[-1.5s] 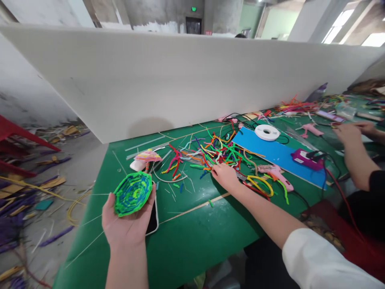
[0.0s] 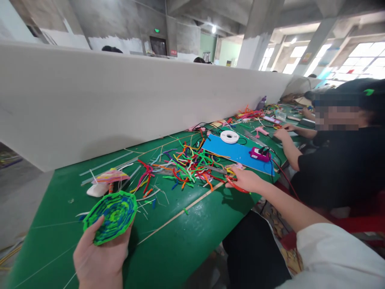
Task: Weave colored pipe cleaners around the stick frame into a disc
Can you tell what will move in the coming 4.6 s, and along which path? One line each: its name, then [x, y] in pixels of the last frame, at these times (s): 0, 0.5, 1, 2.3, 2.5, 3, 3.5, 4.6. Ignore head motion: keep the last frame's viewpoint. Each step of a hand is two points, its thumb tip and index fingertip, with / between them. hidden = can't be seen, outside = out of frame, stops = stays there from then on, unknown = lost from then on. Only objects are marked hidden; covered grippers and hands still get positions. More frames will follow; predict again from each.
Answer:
green and blue woven disc with stick spokes: [111, 217] [137, 210] [163, 206] [169, 217] [167, 218] [169, 218] [171, 217] [179, 227]
scissors with red and yellow handles: [227, 177] [243, 174] [236, 205] [201, 225] [199, 226] [199, 225] [198, 223] [206, 225]
left hand: [107, 215]/[107, 205] [138, 209]/[136, 199] [165, 208]/[158, 199] [178, 221]/[152, 203] [176, 223]/[148, 208] [177, 223]/[149, 209] [181, 223]/[151, 209] [176, 224]/[174, 202]
right hand: [226, 186]/[229, 171] [239, 181]/[235, 173] [233, 211]/[236, 202] [198, 228]/[203, 228] [196, 234]/[202, 231] [196, 231]/[198, 230] [195, 226]/[199, 231] [204, 224]/[214, 223]

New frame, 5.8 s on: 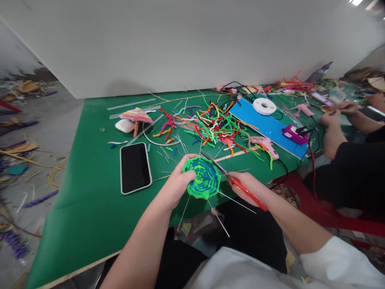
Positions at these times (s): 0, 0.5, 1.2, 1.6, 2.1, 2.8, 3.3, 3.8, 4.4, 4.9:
right hand: [233, 184]/[233, 187] [226, 185]/[232, 184] [228, 189]/[227, 183] [228, 189]/[226, 183] [229, 189]/[226, 183] [230, 188]/[226, 185] [226, 181]/[235, 186] [232, 180]/[237, 186] [226, 182]/[231, 182] [228, 189]/[227, 180]

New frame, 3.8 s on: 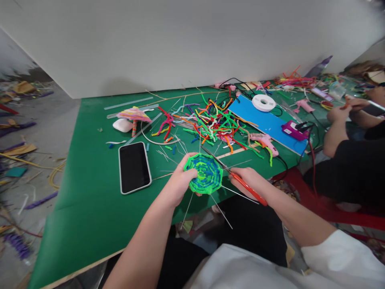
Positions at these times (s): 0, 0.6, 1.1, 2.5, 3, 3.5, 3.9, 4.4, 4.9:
right hand: [232, 177]/[237, 184] [226, 180]/[231, 180] [228, 186]/[227, 178] [227, 185]/[227, 180] [224, 180]/[233, 181] [229, 175]/[233, 182] stops

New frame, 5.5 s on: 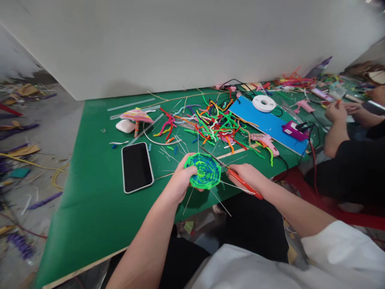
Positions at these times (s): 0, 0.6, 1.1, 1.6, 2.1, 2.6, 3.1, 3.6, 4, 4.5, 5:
green and blue woven disc with stick spokes: [203, 171] [203, 170] [202, 171] [200, 170] [191, 174] [197, 182] [196, 177] [195, 177] [199, 184] stops
scissors with red and yellow handles: [229, 170] [229, 170] [229, 170] [226, 169] [230, 158] [252, 160] [240, 162] [238, 164] [231, 170] stops
left hand: [199, 172]/[200, 157] [200, 171]/[200, 157] [199, 171]/[200, 157] [197, 172]/[198, 156] [189, 170]/[190, 157] [196, 176]/[195, 163] [195, 171]/[197, 161] [193, 172]/[197, 161] [196, 175]/[200, 167] stops
right hand: [229, 171]/[233, 178] [229, 171]/[233, 178] [229, 173]/[233, 179] [227, 172]/[232, 179] [227, 170]/[232, 169] [233, 173]/[232, 167] [232, 179]/[235, 163] [231, 178]/[237, 168] [227, 184]/[232, 176] [226, 183]/[230, 177] [226, 184]/[229, 177]

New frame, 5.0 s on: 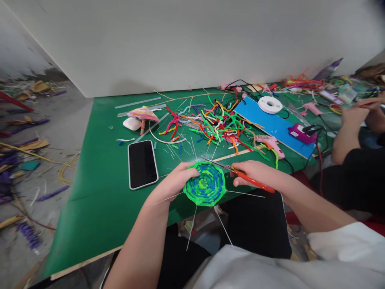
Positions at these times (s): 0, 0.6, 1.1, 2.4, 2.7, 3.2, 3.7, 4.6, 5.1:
green and blue woven disc with stick spokes: [204, 183] [205, 183] [205, 182] [209, 156] [204, 162] [203, 164] stops
scissors with red and yellow handles: [235, 171] [235, 171] [235, 171] [237, 161] [234, 165] [232, 168] stops
left hand: [200, 173]/[204, 168] [200, 174]/[205, 169] [200, 173]/[204, 168] [183, 154]/[198, 142] [197, 159]/[199, 142] [201, 164]/[200, 146] [199, 166]/[198, 147] [200, 170]/[201, 149] [200, 170]/[201, 148]
right hand: [231, 185]/[234, 178] [231, 185]/[234, 179] [232, 184]/[234, 179] [230, 163]/[240, 171] [226, 168]/[237, 175] [228, 170]/[232, 178] [231, 173]/[234, 179] stops

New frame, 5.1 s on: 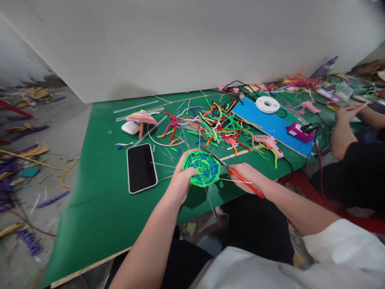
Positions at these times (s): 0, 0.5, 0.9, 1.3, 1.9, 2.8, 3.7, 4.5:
right hand: [232, 174]/[233, 179] [232, 173]/[232, 178] [232, 173]/[232, 178] [231, 173]/[231, 178] [232, 174]/[231, 178] [231, 172]/[231, 178] [223, 178]/[227, 176] [221, 172]/[230, 177]

